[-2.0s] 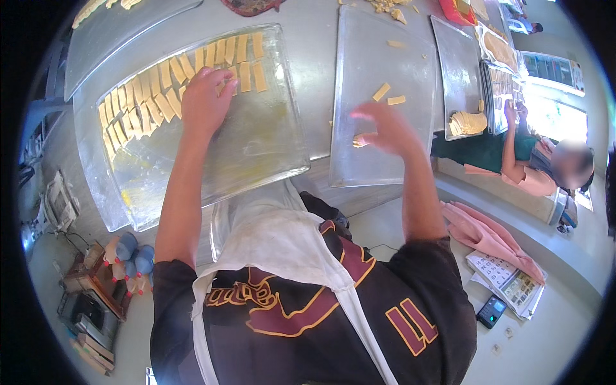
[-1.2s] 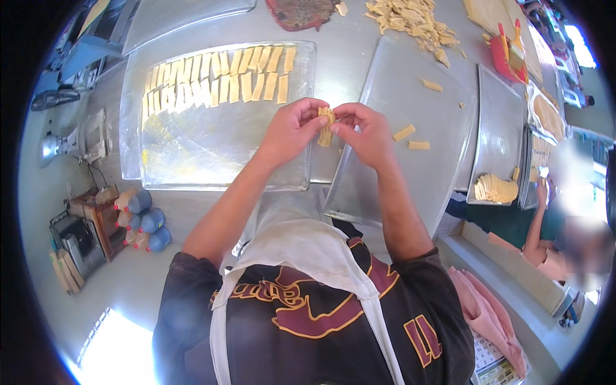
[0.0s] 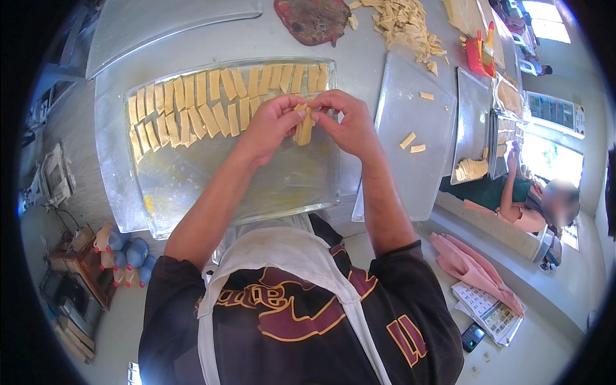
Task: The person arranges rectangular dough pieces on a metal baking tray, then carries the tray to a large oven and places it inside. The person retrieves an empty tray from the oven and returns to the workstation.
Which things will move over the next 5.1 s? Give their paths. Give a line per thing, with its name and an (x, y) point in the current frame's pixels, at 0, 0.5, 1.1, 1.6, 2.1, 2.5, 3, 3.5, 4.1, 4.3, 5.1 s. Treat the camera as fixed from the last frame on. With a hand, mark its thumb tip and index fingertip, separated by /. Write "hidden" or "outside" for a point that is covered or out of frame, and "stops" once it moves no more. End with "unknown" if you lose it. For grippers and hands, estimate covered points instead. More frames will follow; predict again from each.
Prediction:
small bunch of dough strips: (303, 125) (321, 118) (352, 155) (292, 199) hidden hidden hidden hidden hidden hidden hidden
few loose dough strips: (412, 144) (412, 144) (412, 144) (412, 144) (412, 144) (412, 144) (416, 132) (433, 94) (349, 126) (212, 175) (173, 174)
left hand: (304, 112)/(311, 105) (321, 107)/(319, 95) (353, 144)/(346, 135) (288, 188)/(289, 177) (119, 215)/(117, 203) (129, 190)/(121, 180) (315, 143)/(308, 129) (305, 171)/(297, 153) (148, 262)/(139, 253) (114, 263)/(107, 254) (105, 229)/(102, 222)
right hand: (316, 117)/(314, 104) (367, 95)/(365, 87) (379, 144)/(375, 135) (297, 196)/(298, 185) (271, 197)/(275, 189) (353, 127)/(358, 116) (459, 159)/(459, 150) (468, 118)/(470, 113) (340, 185)/(342, 173) (163, 254)/(169, 240) (118, 230)/(119, 221)

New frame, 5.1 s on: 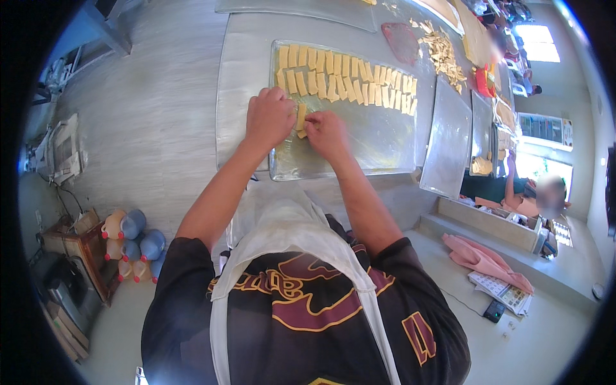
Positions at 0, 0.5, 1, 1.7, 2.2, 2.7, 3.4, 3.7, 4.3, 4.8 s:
empty metal tray: (449, 137) (449, 137) (454, 133) (465, 101) (112, 19) hidden outside outside outside outside
metal tray with stacked dough slices: (303, 10) (303, 10) (303, 10) (303, 10) (303, 10) (303, 10) outside outside outside outside
few loose dough strips: (301, 120) (306, 106) (299, 87) stops
left hand: (293, 117)/(291, 108) (332, 103)/(327, 97) (453, 105)/(448, 100) (345, 146)/(335, 109) unknown
right hand: (307, 125)/(310, 117) (350, 107)/(355, 89) (487, 183)/(482, 186) (500, 180)/(502, 179) unknown

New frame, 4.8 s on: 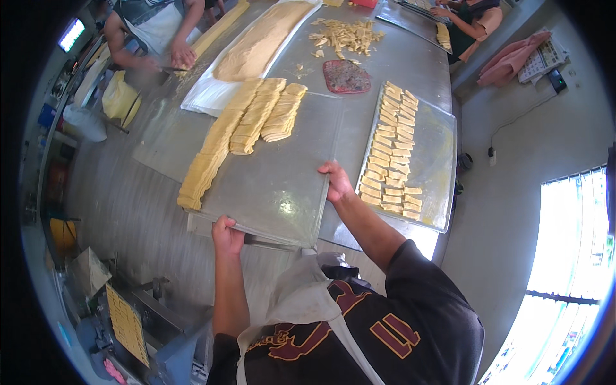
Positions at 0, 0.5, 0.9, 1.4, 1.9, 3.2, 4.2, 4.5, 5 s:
metal tray with stacked dough slices: (265, 164) (294, 209) (360, 229) (472, 187) (470, 149) (453, 84) (439, 93) stops
greased baking tray with rows of dough strips: (408, 156) (408, 156) (408, 156) (408, 156) (408, 156) (424, 177) (404, 195) stops
left hand: (230, 221)/(232, 200) (263, 328)/(261, 301) (355, 377)/(361, 355) (527, 252)/(528, 233) (523, 176)/(519, 162) (502, 156)/(498, 154) (491, 166)/(495, 170) (486, 138)/(484, 142) (495, 137)/(490, 140)
right hand: (320, 168)/(313, 157) (378, 296)/(369, 272) (467, 344)/(465, 327) (556, 229)/(553, 215) (540, 158)/(534, 149) (509, 89)/(499, 84) (488, 82)/(485, 81) (456, 56)/(450, 52) (444, 78)/(434, 76)

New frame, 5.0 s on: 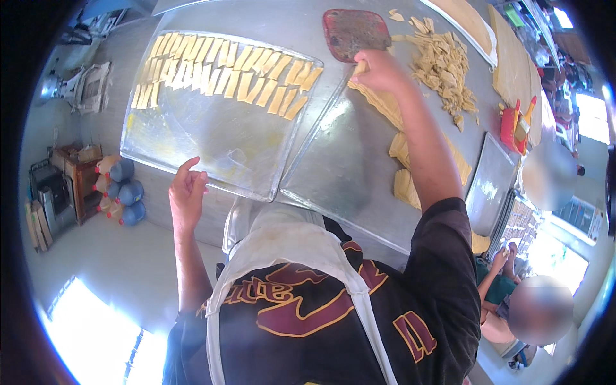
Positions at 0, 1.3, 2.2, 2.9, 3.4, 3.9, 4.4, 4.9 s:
small bunch of dough strips: (360, 69) (102, 119) (117, 109) (127, 108) (133, 100) (139, 102) hidden hidden
small bunch of dough strips: hidden hidden hidden hidden hidden hidden (313, 56) (349, 74)
left hand: (203, 173)/(200, 159) (100, 124)/(106, 115) (114, 111)/(121, 109) (125, 107)/(132, 105) (129, 97)/(141, 94) (136, 102)/(149, 92) (148, 104)/(155, 94) (206, 134)/(211, 117)
right hand: (355, 79)/(357, 60) (115, 111)/(119, 105) (126, 101)/(129, 91) (135, 99)/(139, 94) (132, 104)/(135, 100) (139, 98)/(145, 91) (302, 61)/(312, 46) (347, 80)/(345, 62)

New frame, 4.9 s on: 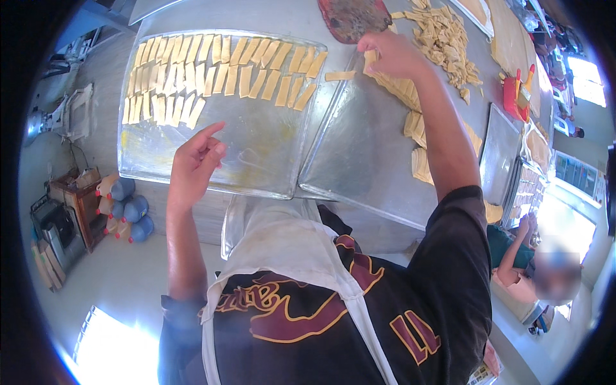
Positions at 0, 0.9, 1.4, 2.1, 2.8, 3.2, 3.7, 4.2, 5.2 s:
small bunch of dough strips: (372, 62) (144, 158) (147, 144) (180, 139) (187, 136) (187, 135) hidden hidden hidden
small bunch of dough strips: hidden hidden hidden hidden hidden hidden (368, 60) (393, 62) (208, 155)
left hand: (221, 149)/(223, 128) (145, 160)/(152, 148) (144, 152)/(150, 136) (177, 140)/(186, 130) (183, 134)/(196, 124) (184, 137)/(198, 120) (230, 124)/(235, 105) (268, 142)/(265, 122) (211, 158)/(220, 143)
right hand: (370, 68)/(364, 49) (172, 151)/(172, 141) (155, 142)/(159, 126) (184, 137)/(188, 120) (200, 126)/(206, 111) (201, 125)/(207, 112) (350, 68)/(360, 50) (391, 73)/(387, 56) (228, 160)/(230, 149)

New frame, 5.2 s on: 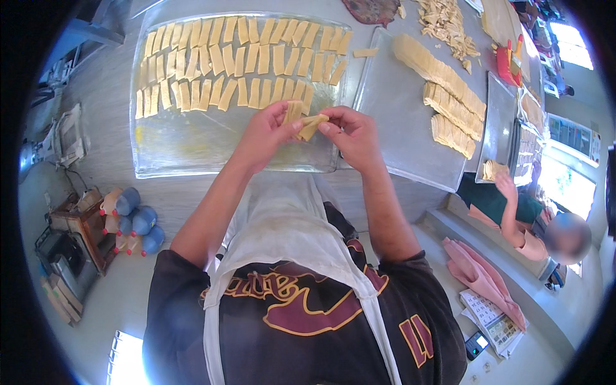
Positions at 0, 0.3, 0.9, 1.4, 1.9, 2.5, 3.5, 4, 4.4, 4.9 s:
small bunch of dough strips: (296, 119) (292, 122) (299, 133) (157, 162) (90, 173) (93, 161) (109, 156) hidden hidden hidden
left hand: (303, 121)/(306, 108) (302, 132)/(302, 118) (306, 140)/(300, 125) (157, 166)/(164, 152) (90, 174)/(95, 162) (92, 165)/(98, 153) (106, 162)/(114, 153) (109, 158)/(110, 149) (120, 148)/(120, 134) (245, 111)/(246, 92)
right hand: (322, 124)/(323, 112) (333, 100)/(333, 92) (357, 107)/(358, 98) (273, 108)/(276, 97) (99, 157)/(97, 148) (101, 150)/(101, 141) (114, 145)/(115, 135) (119, 135)/(120, 128) (185, 103)/(190, 92) (437, 52)/(434, 33)

